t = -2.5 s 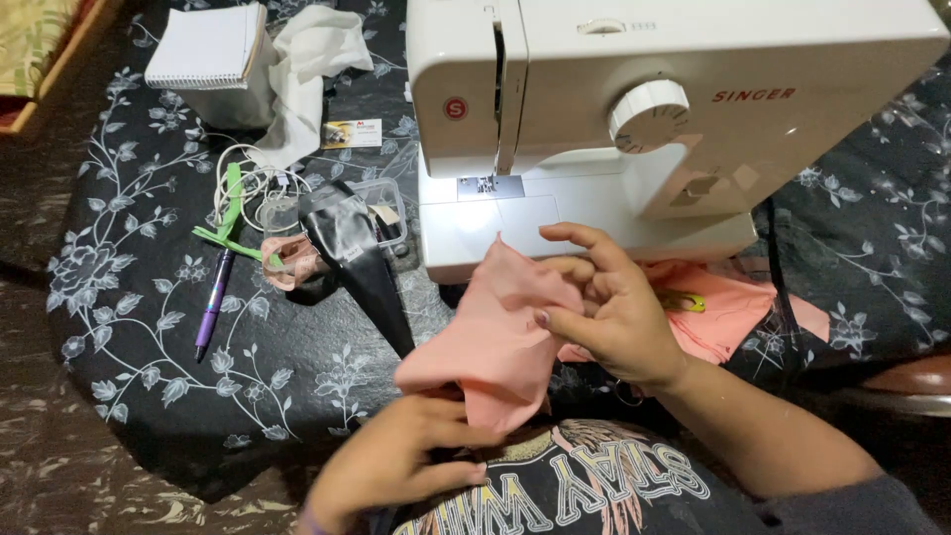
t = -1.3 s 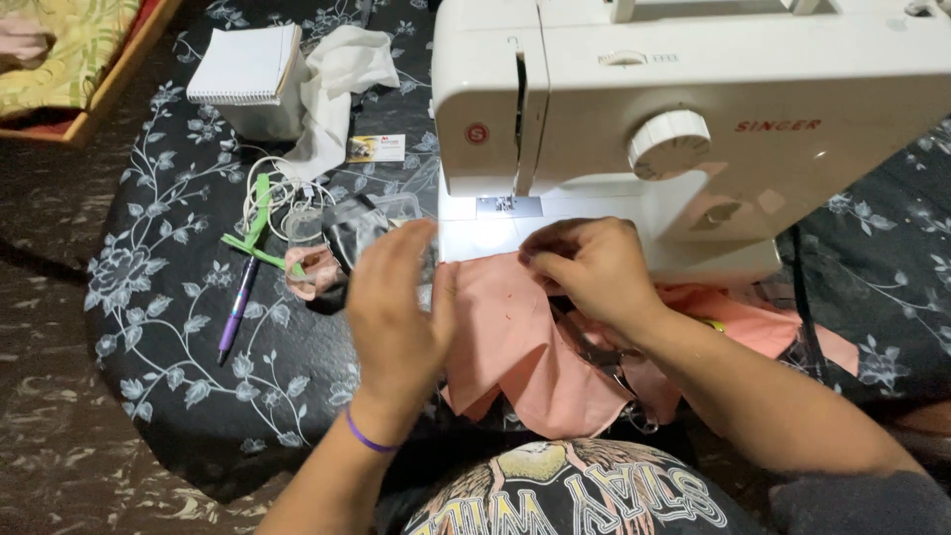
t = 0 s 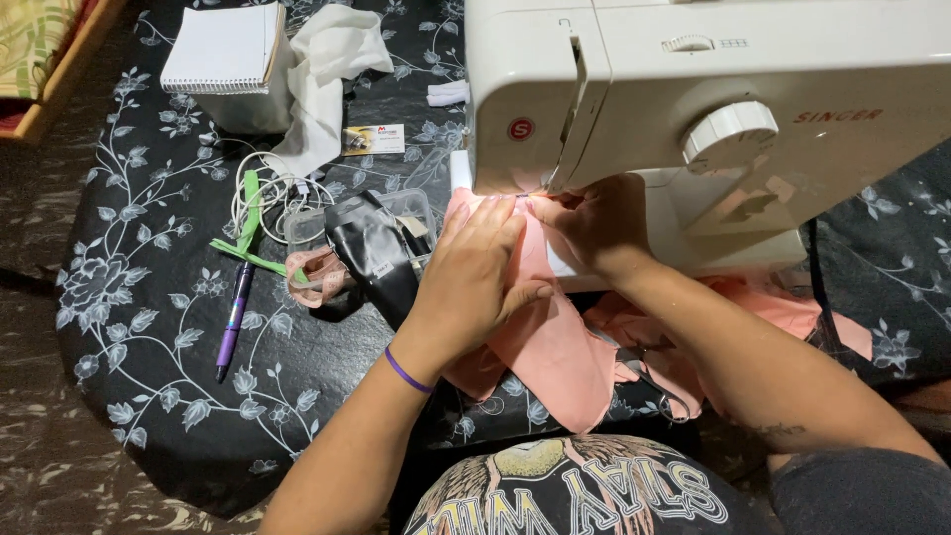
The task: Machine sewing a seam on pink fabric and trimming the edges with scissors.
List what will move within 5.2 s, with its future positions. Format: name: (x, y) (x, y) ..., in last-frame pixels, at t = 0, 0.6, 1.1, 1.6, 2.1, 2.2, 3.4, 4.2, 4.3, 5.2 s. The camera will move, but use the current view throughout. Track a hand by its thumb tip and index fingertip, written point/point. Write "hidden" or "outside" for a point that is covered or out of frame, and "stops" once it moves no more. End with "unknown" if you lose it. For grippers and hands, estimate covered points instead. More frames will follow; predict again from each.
pink fabric piece: (528, 305) (530, 299) (526, 294) (522, 294) (523, 293) (523, 294) (524, 286) (521, 284) (520, 279) (517, 269)
left hand: (559, 292)/(523, 213) (560, 297)/(524, 212) (553, 309)/(516, 216) (547, 321)/(513, 218) (549, 326)/(514, 222) (545, 322)/(510, 223) (556, 320)/(507, 224) (552, 313)/(505, 220) (552, 309)/(510, 204) (553, 306)/(507, 197)
right hand: (539, 201)/(550, 213) (534, 200)/(544, 212) (550, 200)/(543, 196) (529, 190)/(550, 194) (524, 188)/(548, 180) (543, 206)/(565, 197) (598, 180)/(617, 176) (550, 223)/(561, 220) (554, 225)/(603, 230) (528, 278)/(528, 225)

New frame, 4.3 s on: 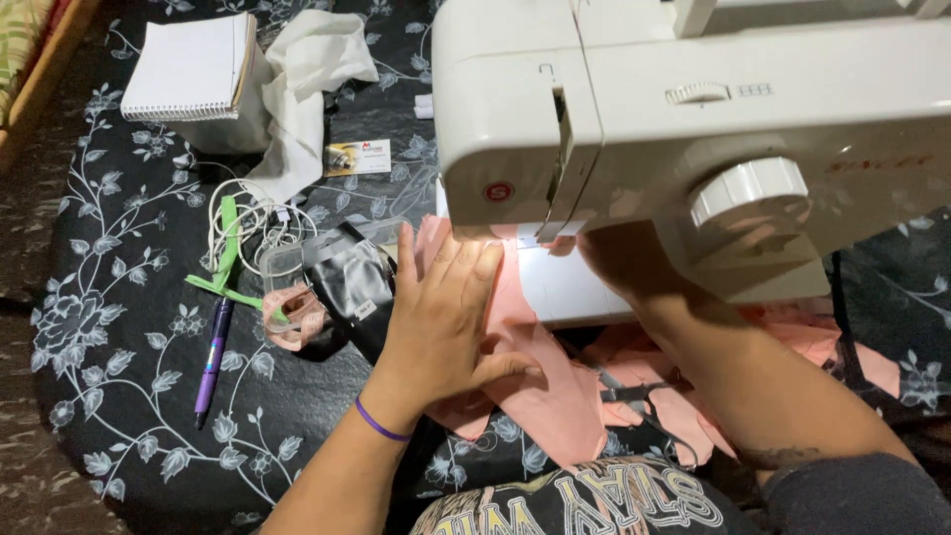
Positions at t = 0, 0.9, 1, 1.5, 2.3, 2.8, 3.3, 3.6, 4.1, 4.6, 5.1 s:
pink fabric piece: (510, 334) (507, 317) (508, 319) (505, 332) (501, 310) stops
left hand: (545, 368)/(498, 248) (546, 367)/(495, 238) (543, 365)/(494, 249) (536, 377)/(508, 251) (535, 384)/(496, 252) (530, 381)/(495, 258) (530, 381)/(495, 257) (533, 382)/(498, 258) (534, 379)/(498, 253) (540, 380)/(497, 254) (546, 379)/(497, 253)
right hand: (552, 248)/(605, 254) (521, 323)/(520, 264) (544, 316)/(521, 266) (526, 350)/(547, 354) (525, 312)/(550, 316) (513, 323)/(534, 321) (513, 323)/(519, 309) (512, 321)/(527, 316) (511, 322)/(518, 306) (509, 322)/(516, 306) (520, 312)/(541, 320)

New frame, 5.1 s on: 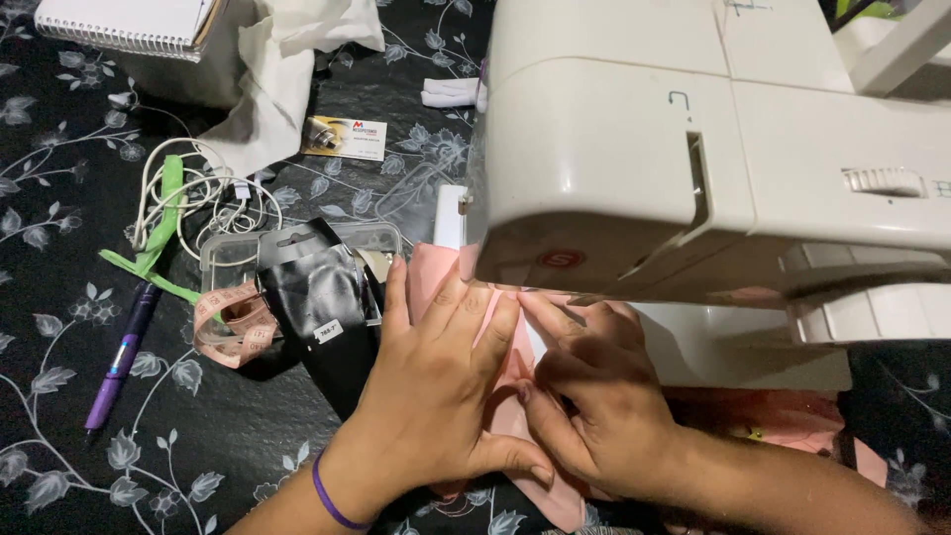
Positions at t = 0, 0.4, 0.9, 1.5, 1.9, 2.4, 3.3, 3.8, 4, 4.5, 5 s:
pink fabric piece: (505, 379) (514, 378) (522, 378) (524, 371) (522, 370) (522, 370) (521, 369) (516, 365) (514, 364) (504, 363) (505, 360)
left hand: (554, 482)/(509, 300) (564, 479)/(505, 304) (575, 469)/(515, 299) (568, 470)/(511, 297) (570, 476)/(513, 297) (572, 472)/(511, 298) (575, 468)/(511, 295) (566, 464)/(499, 288) (560, 464)/(496, 290) (553, 463)/(489, 291) (546, 502)/(507, 309)
right hand: (528, 380)/(551, 392) (542, 379)/(540, 400) (557, 375)/(543, 371) (568, 364)/(562, 371) (563, 369)/(560, 376) (558, 368)/(560, 379) (558, 367)/(560, 378) (552, 366)/(548, 368) (551, 365)/(539, 356) (544, 360)/(533, 355) (534, 360)/(531, 356)

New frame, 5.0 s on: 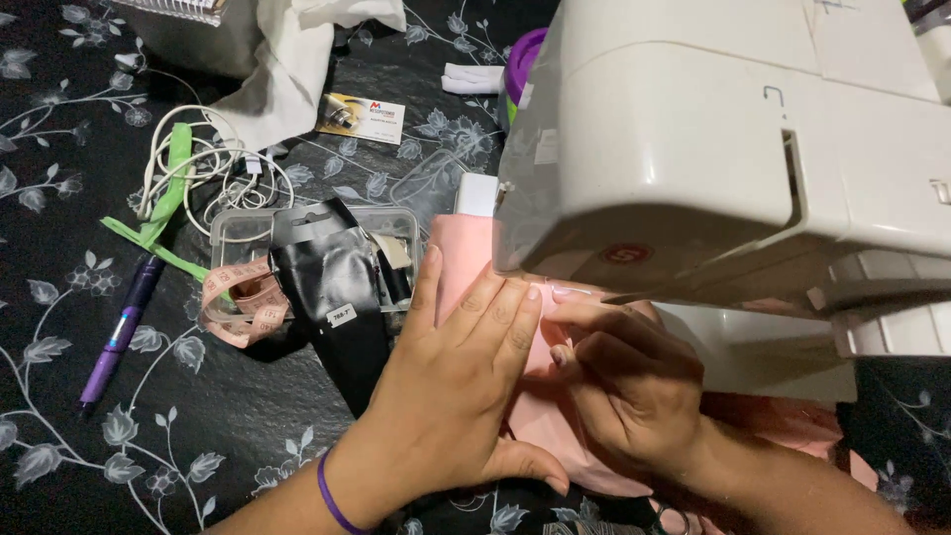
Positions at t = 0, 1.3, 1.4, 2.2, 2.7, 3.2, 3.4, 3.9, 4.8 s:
pink fabric piece: (529, 352) (527, 351) (526, 351) (533, 348) (532, 344) (526, 339) (524, 337) (540, 334) (549, 326)
left hand: (569, 498)/(532, 301) (566, 488)/(525, 286) (570, 489)/(524, 285) (582, 485)/(522, 284) (578, 481)/(521, 283) (559, 471)/(512, 286) (558, 468)/(508, 284) (566, 502)/(543, 299) (572, 492)/(544, 311)
right hand: (560, 354)/(555, 350) (554, 345)/(544, 331) (553, 341)/(542, 327) (566, 342)/(564, 342) (571, 331)/(579, 354) (568, 335)/(578, 358) (568, 333)/(579, 353) (574, 351)/(589, 328) (602, 335)/(605, 310)

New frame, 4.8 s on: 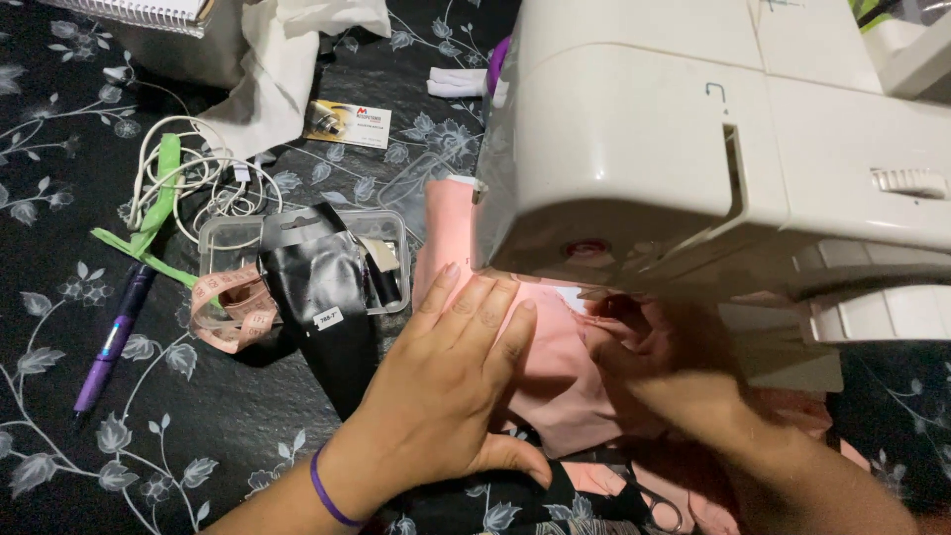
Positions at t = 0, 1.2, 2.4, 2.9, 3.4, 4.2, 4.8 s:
pink fabric piece: (535, 324) (531, 323) (516, 322) (513, 323) (512, 322) (517, 313) (504, 317)
left hand: (555, 486)/(526, 308) (547, 486)/(519, 307) (533, 485)/(513, 299) (526, 483)/(506, 299) (529, 472)/(505, 295) (535, 495)/(506, 293) (521, 477)/(483, 292)
right hand: (590, 332)/(592, 306) (559, 337)/(568, 323) (552, 320)/(558, 319) (551, 319)/(553, 310) (549, 313)/(551, 309) (555, 306)/(552, 294) (551, 307)/(547, 295)

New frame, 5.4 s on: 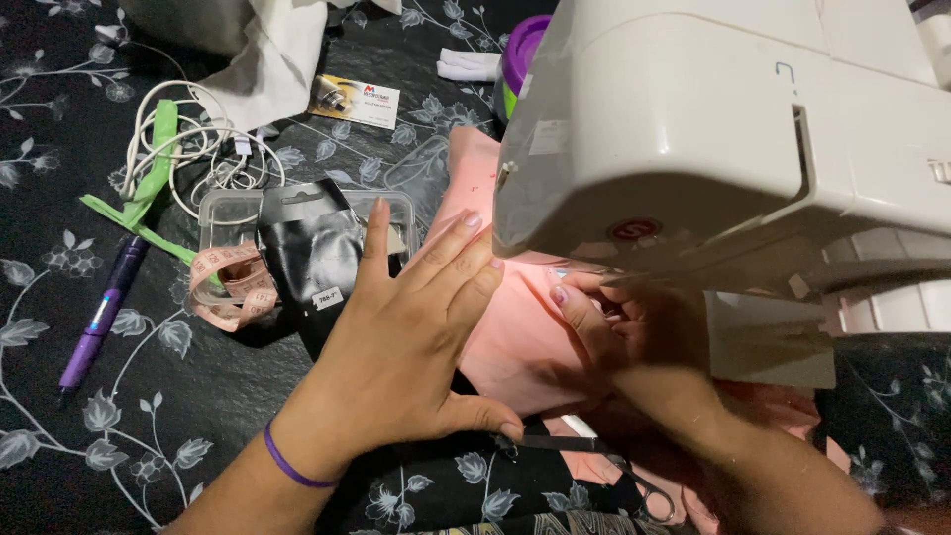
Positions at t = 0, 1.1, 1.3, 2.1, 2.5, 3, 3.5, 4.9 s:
pink fabric piece: (513, 303) (503, 291) (501, 291) (498, 291) (497, 287) (495, 284) (494, 279) (479, 269)
left hand: (530, 446)/(494, 267) (553, 467)/(516, 331) (562, 464)/(547, 290) (553, 464)/(534, 285) (546, 456)/(531, 278) (544, 454)/(520, 275) (536, 452)/(515, 275) (514, 353)/(513, 310)
right hand: (560, 294)/(559, 287) (574, 309)/(592, 330) (581, 315)/(585, 318) (584, 313)/(587, 304) (579, 312)/(590, 314) (566, 306)/(560, 304) (561, 311)/(564, 321) (557, 307)/(547, 301)

